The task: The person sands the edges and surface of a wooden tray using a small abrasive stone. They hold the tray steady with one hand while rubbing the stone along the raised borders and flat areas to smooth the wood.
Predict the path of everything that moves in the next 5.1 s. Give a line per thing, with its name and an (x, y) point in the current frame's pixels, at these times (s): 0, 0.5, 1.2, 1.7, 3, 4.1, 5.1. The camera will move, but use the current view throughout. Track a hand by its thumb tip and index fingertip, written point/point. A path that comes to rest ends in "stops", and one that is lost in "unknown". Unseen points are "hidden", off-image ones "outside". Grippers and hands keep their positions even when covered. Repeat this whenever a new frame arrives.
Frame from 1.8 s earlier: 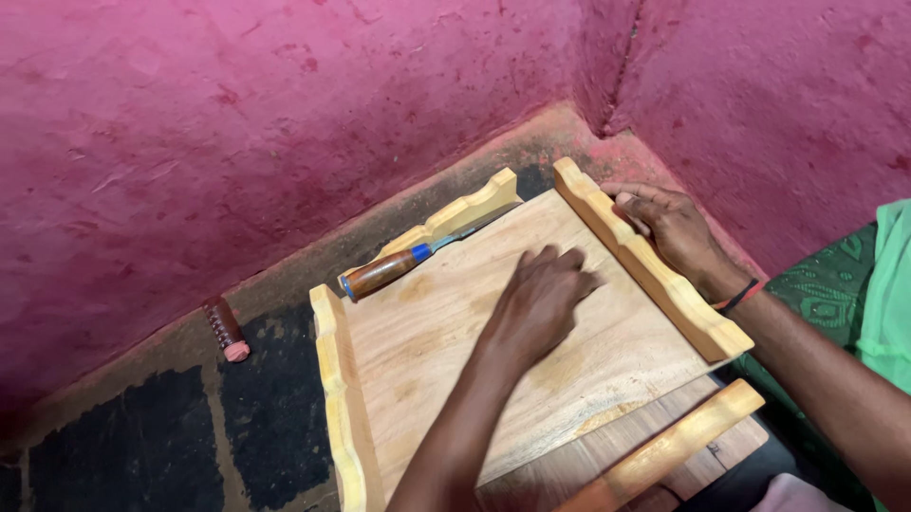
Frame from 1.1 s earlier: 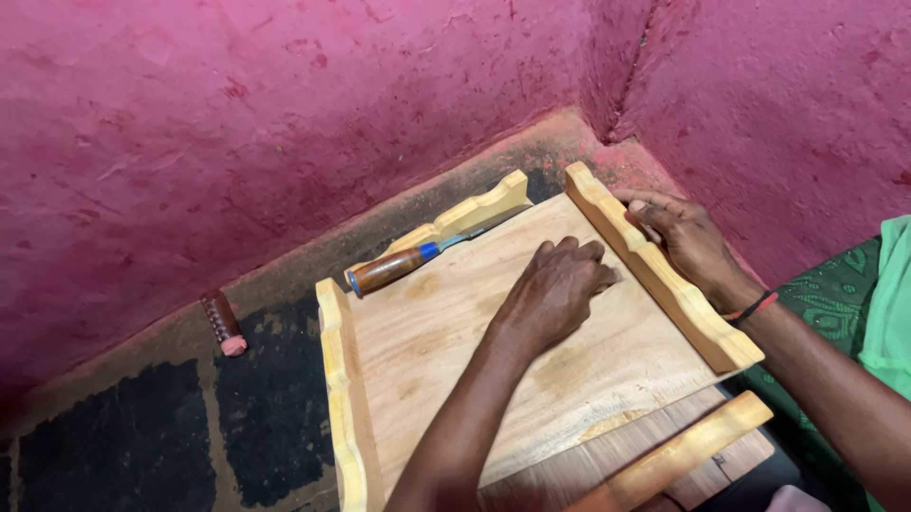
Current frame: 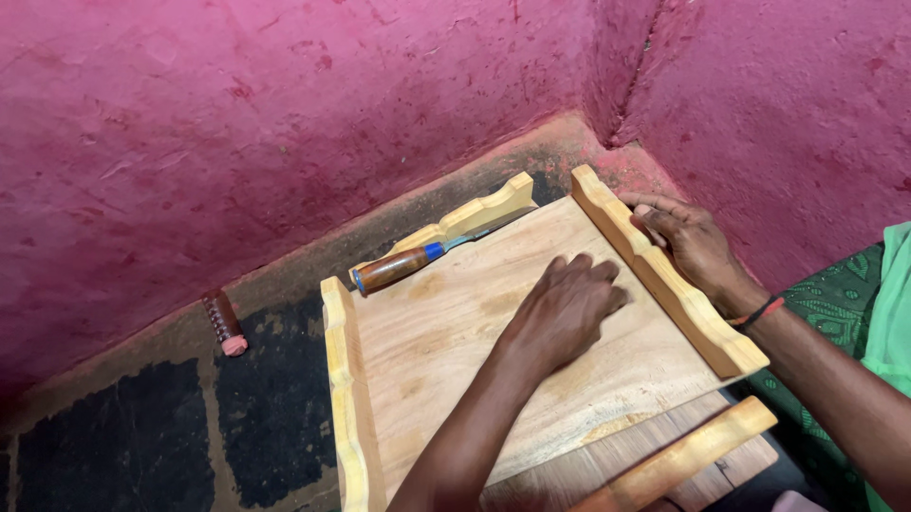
small flat abrasive stone: (623, 296) (634, 299) (599, 322) (609, 318) hidden hidden hidden
left hand: (592, 305)/(624, 307) (609, 311)/(636, 310) (565, 344)/(598, 334) (589, 334)/(596, 340) (627, 308)/(622, 315) (627, 327)/(627, 337) (617, 335)/(611, 349)

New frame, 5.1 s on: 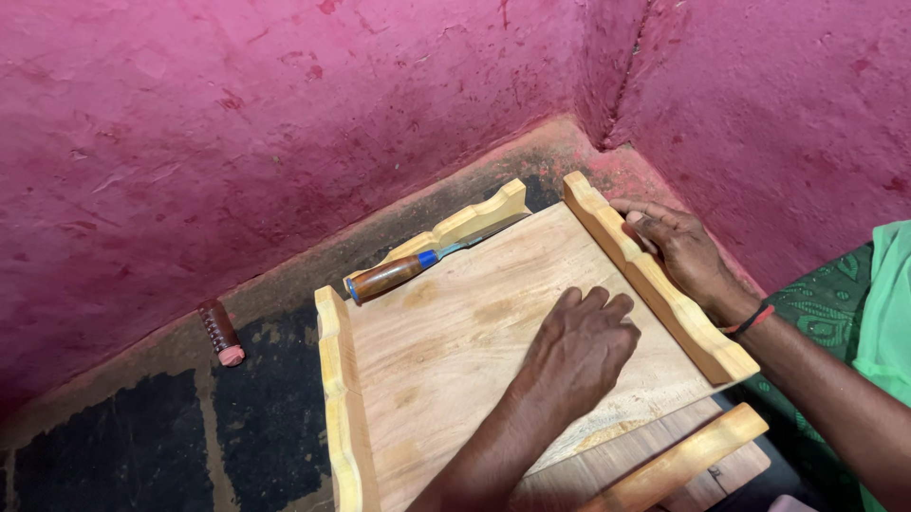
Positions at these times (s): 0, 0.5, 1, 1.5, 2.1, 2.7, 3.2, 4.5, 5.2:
left hand: (615, 338)/(610, 352) (625, 340)/(619, 351) (632, 339)/(629, 349) (620, 340)/(617, 350) (593, 311)/(609, 314) (588, 288)/(600, 287) (589, 287)/(601, 290) (592, 342)/(620, 337) (575, 294)/(609, 283)

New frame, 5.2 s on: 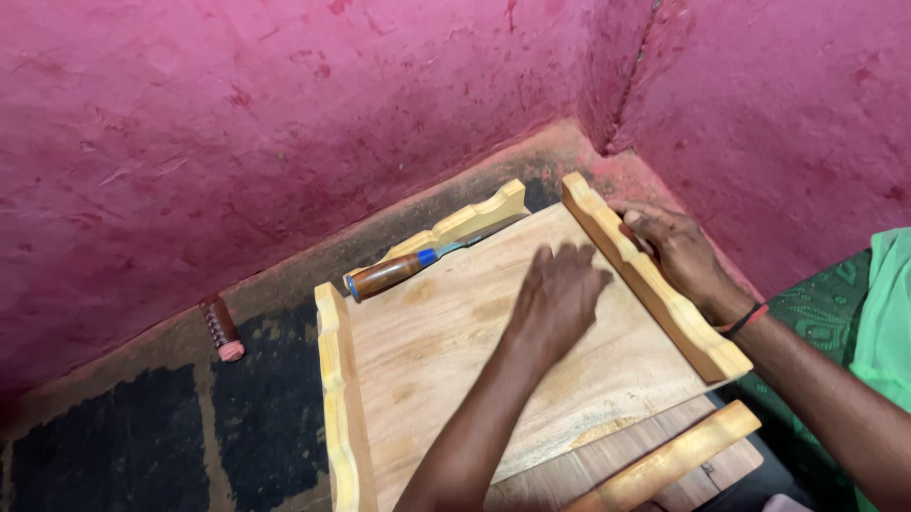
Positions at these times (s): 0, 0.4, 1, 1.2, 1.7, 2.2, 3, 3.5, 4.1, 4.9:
small flat abrasive stone: hidden hidden (624, 337) hidden hidden hidden hidden hidden hidden (515, 253)
left hand: (571, 292)/(605, 282) (599, 342)/(621, 343) (605, 341)/(630, 344) (578, 296)/(611, 281) (598, 341)/(635, 333) (593, 317)/(601, 318) (583, 281)/(601, 273) (611, 341)/(626, 341) (610, 320)/(626, 318) (511, 262)/(507, 245)

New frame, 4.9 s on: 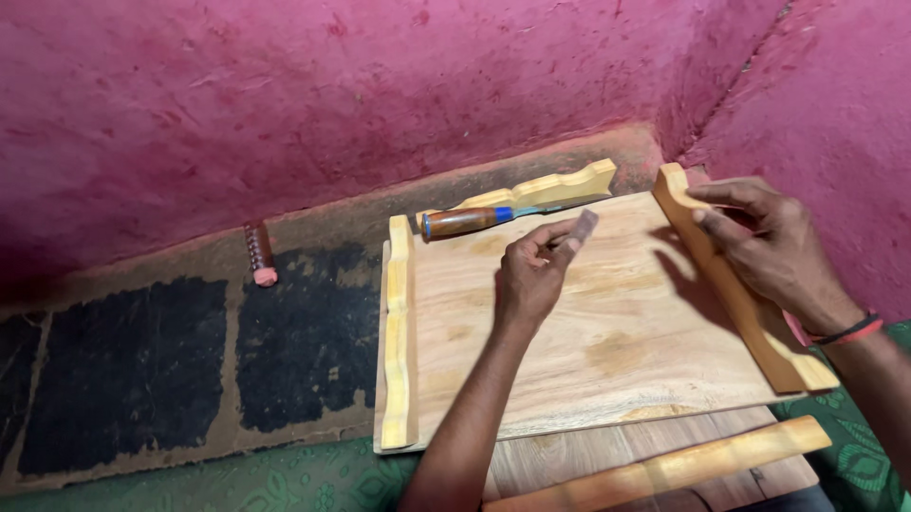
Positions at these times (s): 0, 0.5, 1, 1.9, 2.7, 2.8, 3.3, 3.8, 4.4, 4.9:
wooden tray with scalloped borders: (576, 320) (576, 321) (573, 318) (580, 334) (583, 326) (584, 334) (590, 329) (595, 322) (598, 323) (587, 326)
small flat abrasive stone: (582, 228) (607, 254) (662, 287) (706, 230) (622, 280) (621, 281) (616, 286) (646, 254) (648, 255) (629, 270)
wood-handled chisel with blue collar: (503, 215) (503, 215) (503, 212) (484, 231) (479, 229) (478, 236) (482, 233) (486, 229) (487, 231) (478, 233)
left hand: (577, 235)/(576, 218) (600, 252)/(596, 233) (534, 215)/(492, 180) (510, 221)/(473, 214) (546, 227)/(510, 184) (550, 228)/(505, 185) (555, 235)/(502, 191) stops
right hand: (707, 218)/(697, 195) (611, 234)/(604, 243) (674, 300)/(672, 288) (731, 255)/(734, 236) (627, 286)/(637, 284) (640, 278)/(651, 270) (621, 286)/(629, 278) (641, 270)/(651, 265) (648, 272)/(653, 266) (629, 270)/(630, 261)

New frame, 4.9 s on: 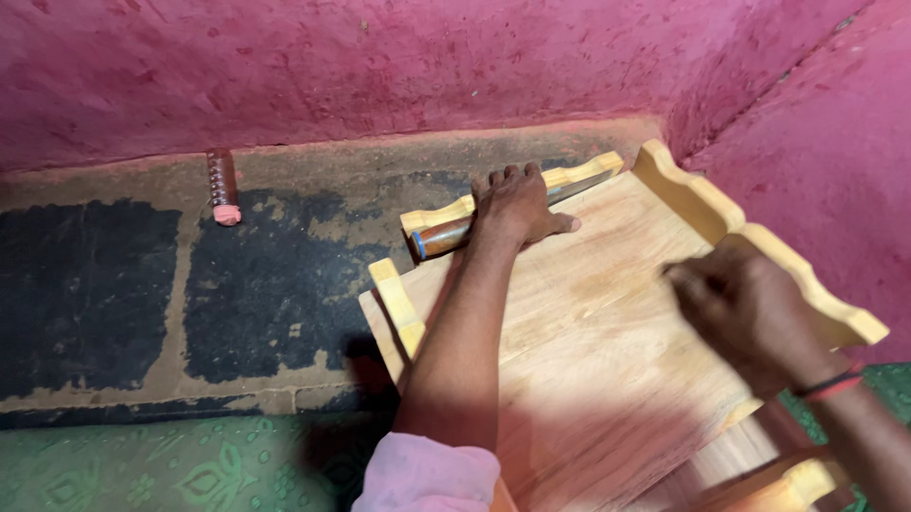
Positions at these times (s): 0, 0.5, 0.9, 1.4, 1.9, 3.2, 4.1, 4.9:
small flat abrasive stone: (663, 281) (642, 295) (644, 295) (647, 296) (691, 268) hidden (671, 269) (621, 312)
left hand: (577, 231)/(530, 172) (578, 230)/(531, 167) (578, 230)/(531, 170) (577, 226)/(531, 167) (570, 218)/(534, 168) (560, 208)/(533, 170) stops
right hand: (671, 283)/(669, 273) (655, 296)/(658, 283) (676, 285)/(678, 282) (662, 299)/(663, 286) (689, 285)/(693, 273) (653, 289)/(662, 286) (667, 286)/(672, 282) (636, 317)/(629, 303)

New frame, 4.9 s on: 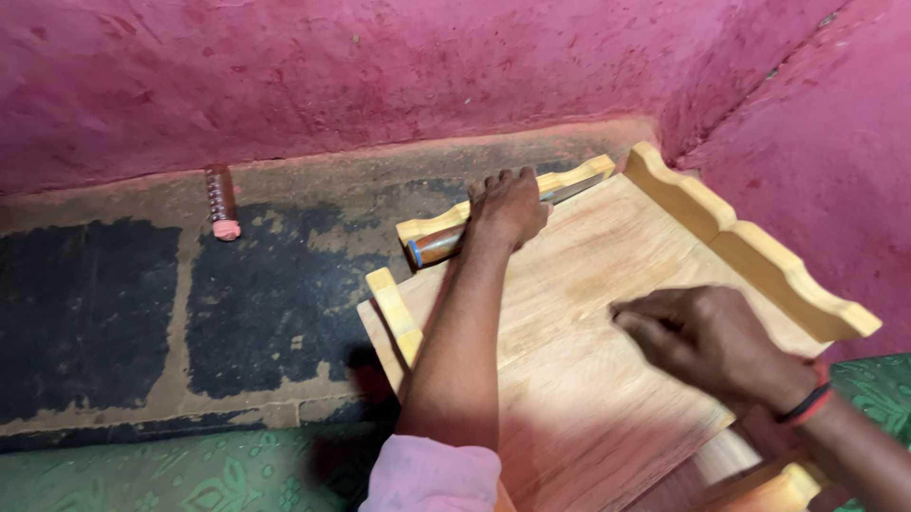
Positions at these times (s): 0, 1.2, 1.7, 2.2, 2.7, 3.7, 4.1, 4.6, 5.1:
small flat abrasive stone: (615, 310) hidden hidden hidden (584, 315) (584, 293) (562, 311) (571, 302) (591, 287)
left hand: (552, 205)/(529, 170) (552, 205)/(528, 167) (551, 205)/(528, 173) (549, 205)/(526, 171) (554, 205)/(531, 172) (567, 225)/(528, 169) stops
right hand: (629, 314)/(623, 301) (648, 272)/(649, 268) (656, 263)/(657, 257) (630, 293)/(629, 289) (600, 324)/(594, 307) (603, 303)/(591, 299) (582, 312)/(569, 304) (582, 307)/(574, 298) (603, 295)/(592, 290)

